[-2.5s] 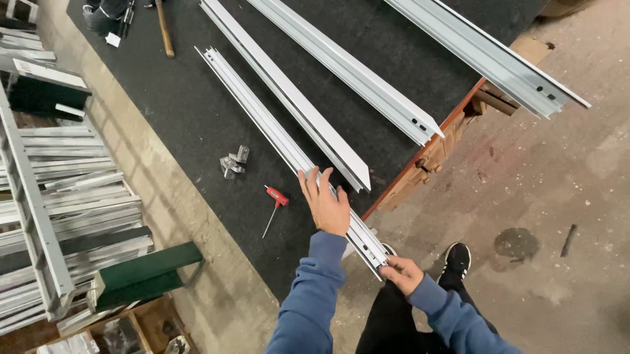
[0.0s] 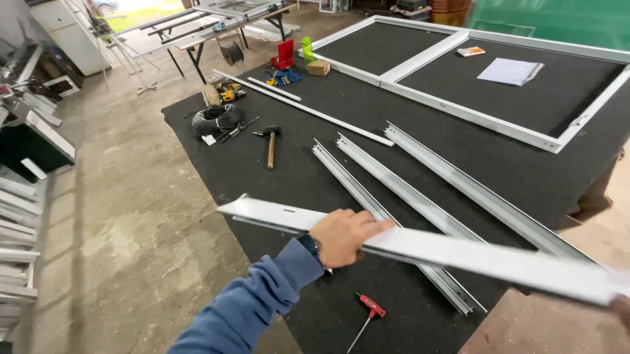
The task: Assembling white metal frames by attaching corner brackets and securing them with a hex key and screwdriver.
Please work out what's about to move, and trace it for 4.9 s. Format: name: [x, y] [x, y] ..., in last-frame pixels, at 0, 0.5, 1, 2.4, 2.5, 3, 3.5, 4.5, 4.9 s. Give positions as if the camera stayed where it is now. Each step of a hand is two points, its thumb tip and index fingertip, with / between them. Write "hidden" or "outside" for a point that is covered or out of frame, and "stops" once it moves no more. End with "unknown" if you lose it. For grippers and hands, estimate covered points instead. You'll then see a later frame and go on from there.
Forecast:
white slotted metal profile: [433, 248] [381, 244] [383, 268] [406, 290] [406, 290] [406, 290] [406, 290] [398, 256] [407, 264]
red T-handle hex key: [367, 315] [367, 315] [367, 315] [400, 352] [389, 348] [388, 346] [358, 322] [351, 296] [351, 296]
metal corner bracket: hidden hidden [339, 249] [369, 292] [374, 297] [371, 309] [344, 301] outside outside
left hand: [361, 248]/[391, 214] [361, 236]/[375, 224] [338, 261]/[338, 242] [358, 303]/[355, 299] [364, 310]/[359, 304] [371, 323]/[359, 314] [338, 309]/[331, 307] outside outside/[484, 345]
right hand: outside/[543, 318] [453, 344]/[449, 312] [443, 336]/[444, 313] [393, 332]/[381, 334] [387, 334]/[379, 332] [377, 335]/[384, 329] [360, 327]/[366, 320] outside outside

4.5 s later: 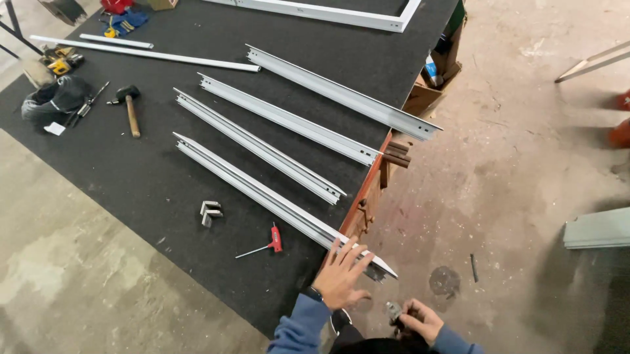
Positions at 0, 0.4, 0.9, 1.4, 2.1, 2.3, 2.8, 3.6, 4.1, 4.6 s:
white slotted metal profile: [273, 201] [290, 202] [300, 203] [297, 204] [297, 201] [299, 199] [296, 199] [298, 202] [271, 223] [246, 193]
metal corner bracket: [396, 313] [381, 270] [378, 275] [379, 273] [374, 273] [375, 273] [375, 274] [382, 274] hidden hidden
left hand: [371, 294]/[375, 256] [358, 263]/[371, 241] [357, 263]/[371, 242] [358, 263]/[373, 243] [357, 263]/[372, 244] [357, 264]/[373, 244] [358, 265]/[372, 245] [364, 267]/[377, 248] [292, 234]/[270, 227] [255, 192]/[234, 190]
right hand: [398, 320]/[399, 315] [388, 270]/[386, 264] [387, 276]/[380, 274] [384, 272]/[379, 272] [382, 271]/[377, 265] [382, 271]/[378, 263] [381, 272]/[378, 265] [382, 271]/[380, 262] [366, 279]/[362, 254] [353, 272]/[348, 246]

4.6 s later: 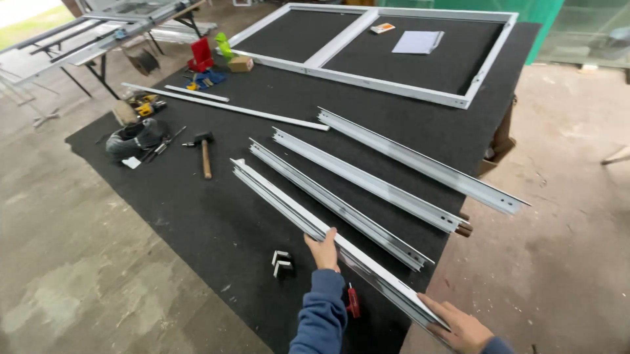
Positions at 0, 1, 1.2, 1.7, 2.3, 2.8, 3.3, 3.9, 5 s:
white slotted metal profile: [325, 234] [306, 205] [306, 201] [313, 209] stops
red T-handle hex key: [351, 302] [351, 302] [351, 302] [355, 301] [359, 321] [366, 334] [378, 336] [374, 329] [351, 317]
metal corner bracket: [281, 258] [281, 258] [296, 262] [287, 258] [321, 311] [326, 319] [330, 317] [343, 321] [290, 327]
metal corner bracket: [240, 162] [241, 150] stops
left hand: [333, 234]/[309, 231] [312, 267]/[297, 247] [302, 267]/[295, 258] [294, 270]/[280, 254] [311, 316]/[314, 307] [315, 322]/[317, 308] [324, 322]/[323, 306] [351, 331]/[351, 310] [286, 324]/[281, 317]
right hand: [432, 329]/[423, 300] [365, 266]/[360, 243] [366, 267]/[361, 240] [364, 313]/[358, 305] [360, 324]/[345, 313] [363, 334]/[346, 323] [368, 329]/[352, 320] [370, 332]/[364, 322] [348, 328]/[349, 324]

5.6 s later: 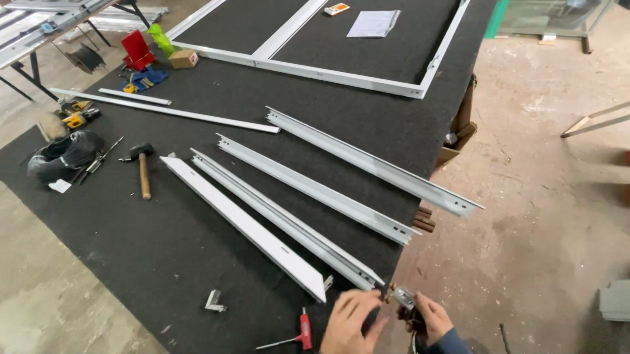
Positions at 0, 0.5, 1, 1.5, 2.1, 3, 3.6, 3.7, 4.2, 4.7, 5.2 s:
white metal channel profile: [311, 189] [321, 200] [335, 193] [337, 195] [336, 194] [296, 193] [199, 106] [250, 202] [239, 264] [248, 271] [251, 294]
metal corner bracket: [402, 297] [404, 271] [412, 265] [412, 268] [408, 269] hidden hidden hidden hidden hidden hidden
metal corner bracket: [214, 302] [214, 302] [214, 302] [214, 302] [214, 302] [214, 302] [214, 302] [214, 302] [214, 302] [214, 302] [220, 335]
left hand: [381, 318]/[377, 299] [380, 256]/[390, 241] [397, 250]/[403, 233] [399, 256]/[405, 236] [398, 255]/[406, 237] [324, 202]/[307, 199] [117, 240]/[79, 205] [135, 269]/[122, 234] [180, 300]/[176, 294] outside [227, 333]/[225, 333]
right hand: [414, 296]/[402, 297] [412, 270]/[411, 274] [417, 264]/[411, 266] [411, 265]/[410, 260] [407, 265]/[404, 259] [400, 258]/[395, 234] [405, 234]/[391, 217] [414, 221]/[398, 203] [347, 332]/[339, 300] [337, 338]/[333, 299] outside/[335, 325]

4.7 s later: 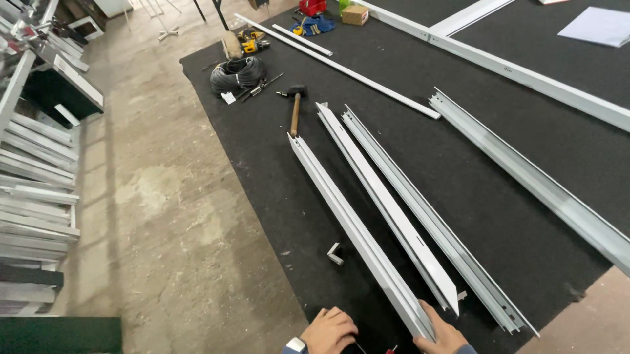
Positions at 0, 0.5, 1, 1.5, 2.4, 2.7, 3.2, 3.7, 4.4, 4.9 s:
white metal channel profile: [359, 234] [360, 255] [374, 265] [374, 265] [374, 265] [374, 265] [374, 265] [374, 265] [377, 264] [381, 272]
red T-handle hex key: [388, 350] [388, 350] [358, 353] outside outside outside outside [362, 350] outside outside
metal corner bracket: [335, 255] [326, 275] [324, 315] [367, 341] outside outside outside outside outside outside
left hand: [350, 336]/[351, 329] [331, 277]/[328, 276] [319, 324]/[323, 316] [346, 350]/[359, 337] outside outside outside outside outside/[440, 339] outside/[437, 341]
right hand: [420, 337]/[424, 301] outside/[423, 324] outside/[360, 347] outside outside outside outside outside/[358, 348] outside outside

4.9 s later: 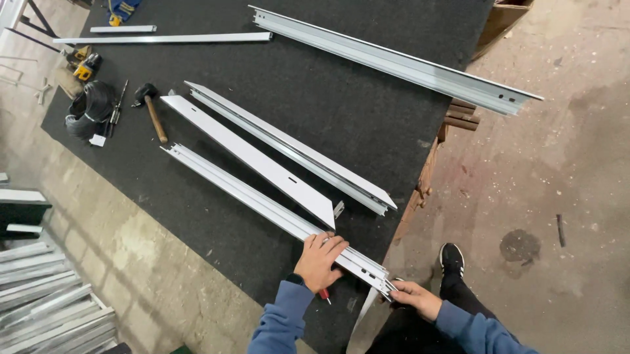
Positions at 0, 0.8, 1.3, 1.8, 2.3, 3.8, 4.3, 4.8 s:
white slotted metal profile: [251, 157] [251, 157] [251, 157] [251, 157] [251, 157] [257, 168] [253, 176] [253, 176]
white metal channel profile: [290, 148] [290, 148] [290, 148] [290, 148] [290, 148] [290, 148] [274, 152] [281, 152]
white metal channel profile: [276, 216] [274, 215] [278, 216] [267, 224] [246, 240] outside outside outside
metal corner bracket: [339, 208] [339, 208] [339, 208] [339, 208] [339, 208] [347, 222] hidden hidden
metal corner bracket: [171, 93] [171, 93] [171, 93] [171, 93] [171, 93] [165, 97] [158, 106] [158, 106]
left hand: [340, 270]/[347, 243] [346, 273]/[349, 244] [344, 273]/[352, 248] [325, 271]/[313, 256] [273, 221]/[278, 214] [305, 196]/[273, 209] [326, 168]/[295, 179] [318, 165]/[294, 162]
right hand: [392, 295]/[382, 295] [386, 286]/[381, 284] [385, 284]/[382, 281] [414, 254]/[410, 248] [371, 295]/[356, 262] [444, 8]/outside [434, 40]/[436, 11] [479, 114]/[475, 92]

